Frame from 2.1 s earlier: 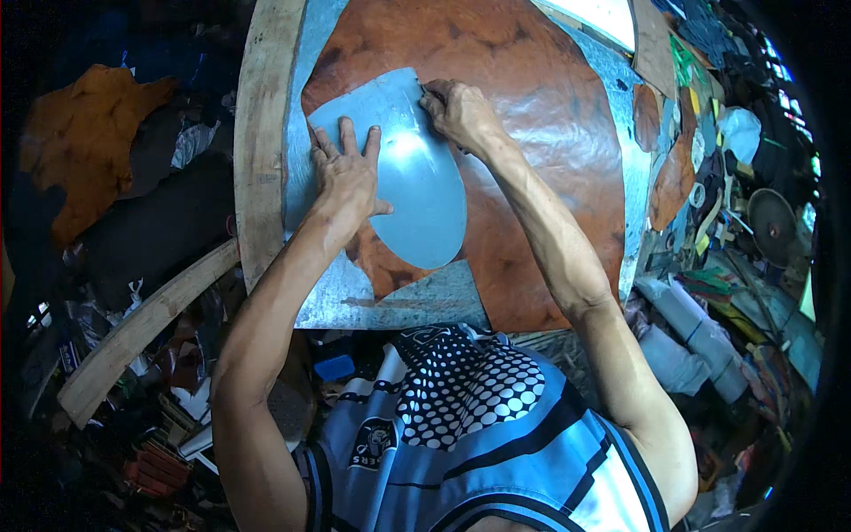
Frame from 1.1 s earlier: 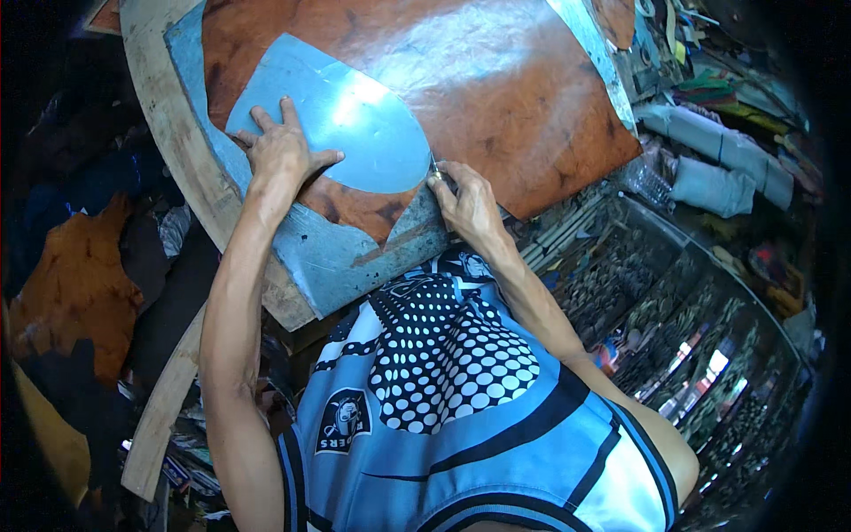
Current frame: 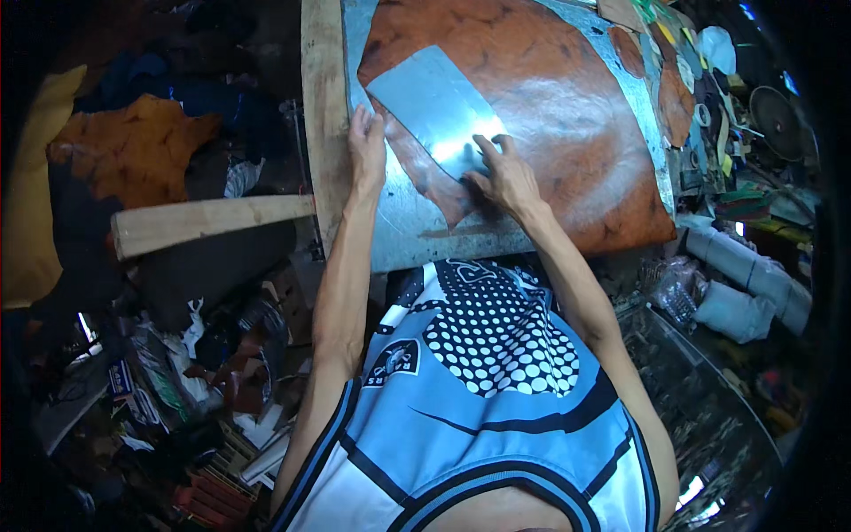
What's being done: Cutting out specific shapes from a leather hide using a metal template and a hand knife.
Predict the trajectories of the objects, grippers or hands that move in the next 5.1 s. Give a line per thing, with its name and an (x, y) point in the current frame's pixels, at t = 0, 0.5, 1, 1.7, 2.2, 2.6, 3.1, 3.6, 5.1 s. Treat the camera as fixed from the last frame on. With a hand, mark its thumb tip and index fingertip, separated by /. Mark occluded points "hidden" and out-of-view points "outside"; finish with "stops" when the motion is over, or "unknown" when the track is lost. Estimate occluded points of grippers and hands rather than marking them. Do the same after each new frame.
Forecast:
metal template: (436, 109) (443, 100) (454, 100) stops
hand knife: (479, 150) (482, 150) (497, 153) (494, 197) (545, 222) (507, 216) (634, 142) (628, 89) (530, 162)
leather offcut strip: (423, 186) (427, 181) (409, 205) (409, 207) (411, 184) (420, 240) (557, 125) (674, 44) (674, 44)
left hand: (379, 115)/(364, 106) (393, 127)/(386, 123) (366, 192)/(363, 194) (481, 196)/(487, 183) (469, 214)/(475, 190) (460, 245)/(453, 227) (468, 178)/(452, 148) (458, 205)/(438, 174) (390, 250)/(377, 229)
right hand: (475, 170)/(484, 143) (469, 161)/(484, 133) (492, 165)/(495, 142) (502, 215)/(499, 201) (536, 229)/(539, 214) (497, 224)/(497, 205) (623, 133)/(617, 123) (630, 63)/(624, 58) (516, 175)/(511, 166)

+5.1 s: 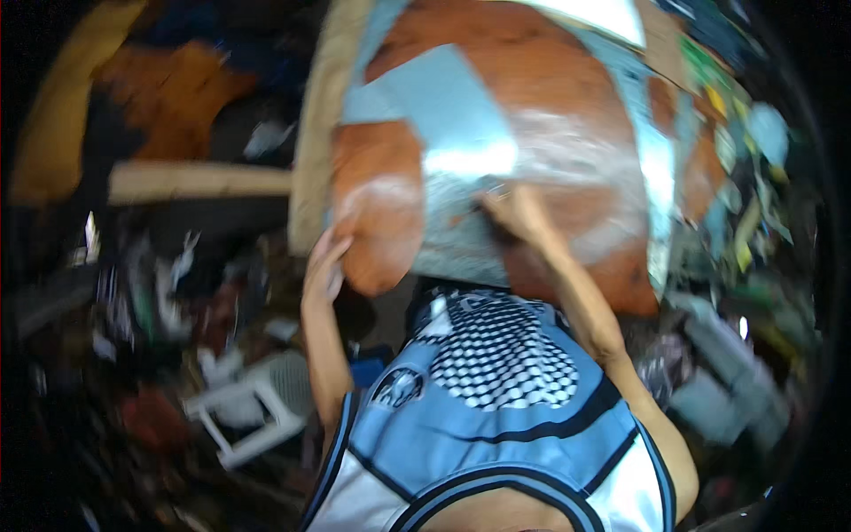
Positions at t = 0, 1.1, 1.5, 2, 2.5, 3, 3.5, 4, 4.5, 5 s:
metal template: (439, 113) (439, 113) (439, 113) (439, 113) (439, 113) (439, 113) (485, 160) (507, 207) (510, 201) (505, 210)
hand knife: (495, 190) (686, 236) (693, 225) (734, 161) (665, 27) (613, 217) (567, 263) (529, 330) (545, 302) (548, 293)
large brown leather hide: (539, 146) (539, 146) (539, 146) (539, 146) (539, 146) (539, 146) (539, 146) (537, 128) (538, 129) (566, 157)
rounded leather cutout: (378, 203) (709, 186) (707, 174) (727, 155) outside (588, 10) stops
stack of rounded leather cutouts: (701, 173) (682, 175) (683, 173) (713, 157) outside (585, 15) stops
left hand: (347, 241)/(345, 220) (402, 221)/(395, 213) (403, 221)/(394, 217) (404, 225)/(395, 223) (410, 225)/(403, 228) (431, 202)/(423, 198) (504, 268)/(504, 217) (431, 68)/(407, 41) (386, 2)/(385, 13) (476, 84)/(468, 68)
right hand: (475, 199)/(476, 191) (695, 215)/(693, 217) (697, 200)/(696, 205) (725, 157)/(725, 163) (657, 3)/(657, 10) (600, 175)/(591, 177) (554, 252)/(563, 244) (540, 302)/(538, 304) (538, 287)/(554, 291) (531, 284)/(561, 276)

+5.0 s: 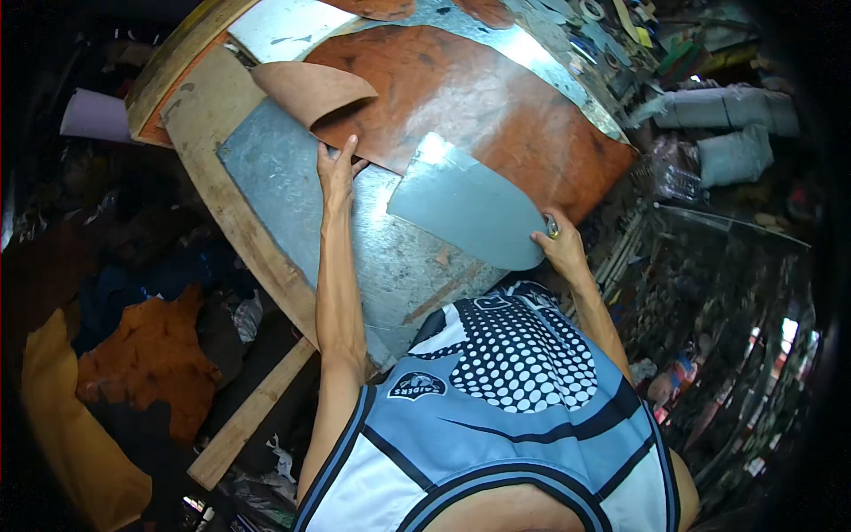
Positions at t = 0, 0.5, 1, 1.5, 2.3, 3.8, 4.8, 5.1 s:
metal template: (465, 202) (581, 204) (563, 201) (517, 140) (498, 133) (523, 109) stops
hand knife: (552, 227) (569, 261) (583, 293) (596, 187) (590, 193) (576, 191) stops
large brown leather hide: (465, 117) (426, 125) (370, 179) (363, 171) (369, 170) (353, 165) (358, 166) (355, 158)
left hand: (354, 139)/(335, 131) (264, 42)/(253, 29) (146, 91)/(129, 122) (268, 191)/(257, 189) (158, 91)/(160, 89) (502, 245)/(477, 211) (412, 254)/(419, 251) (408, 251)/(419, 250)
right hand: (534, 234)/(549, 206) (606, 279)/(607, 275) (583, 272)/(583, 270) (579, 170)/(577, 163) (569, 167)/(568, 161) (563, 161)/(560, 152) (563, 167)/(559, 160) (562, 165)/(559, 160)

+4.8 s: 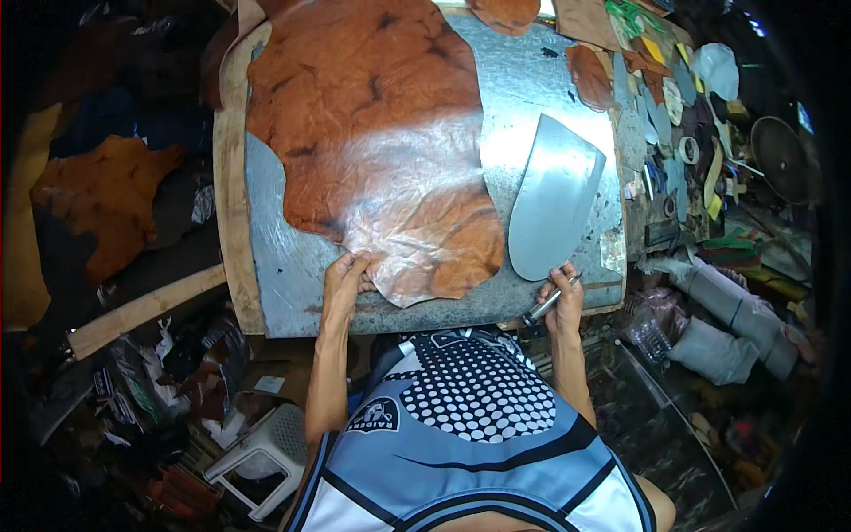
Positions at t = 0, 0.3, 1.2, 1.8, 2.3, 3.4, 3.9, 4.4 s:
large brown leather hide: (379, 140) (381, 132) (382, 172) (375, 172) (378, 154) (375, 172) (378, 183) (377, 184)
left hand: (367, 253)/(376, 253) (366, 247)/(377, 252) (362, 275)/(364, 283) (348, 267)/(344, 256) (386, 217)/(362, 186) (400, 158)/(375, 120) (363, 266)/(319, 223) (365, 278)/(328, 235)
right hand: (556, 270)/(558, 262) (556, 268)/(558, 261) (559, 269)/(562, 262) (559, 273)/(562, 269) (561, 276)/(565, 271) (561, 272)/(567, 269) (569, 265)/(575, 261) (563, 270)/(571, 262)

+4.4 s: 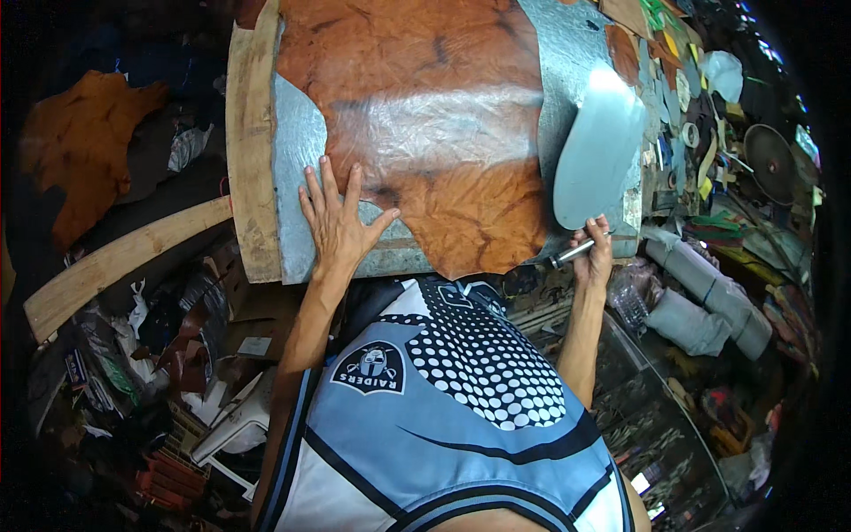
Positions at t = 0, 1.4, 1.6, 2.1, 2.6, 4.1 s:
metal template: (598, 150) (426, 166) (443, 171) (554, 122) (514, 86) (423, 113)
hand knife: (576, 250) (504, 242) (517, 251) (560, 238) (539, 210) (477, 188)
large brown leather hide: (419, 113) (408, 71) (411, 67) (427, 103) (420, 96) (484, 82)
left hand: (394, 214)/(356, 163) (318, 148)/(308, 133) (330, 148)/(317, 129) (377, 182)/(364, 153) (378, 186)/(365, 154) (409, 208)/(395, 173)
right hand: (591, 220)/(596, 213) (488, 234)/(488, 216) (501, 234)/(500, 219) (572, 199)/(575, 186) (548, 166)/(553, 151) (469, 183)/(484, 153)

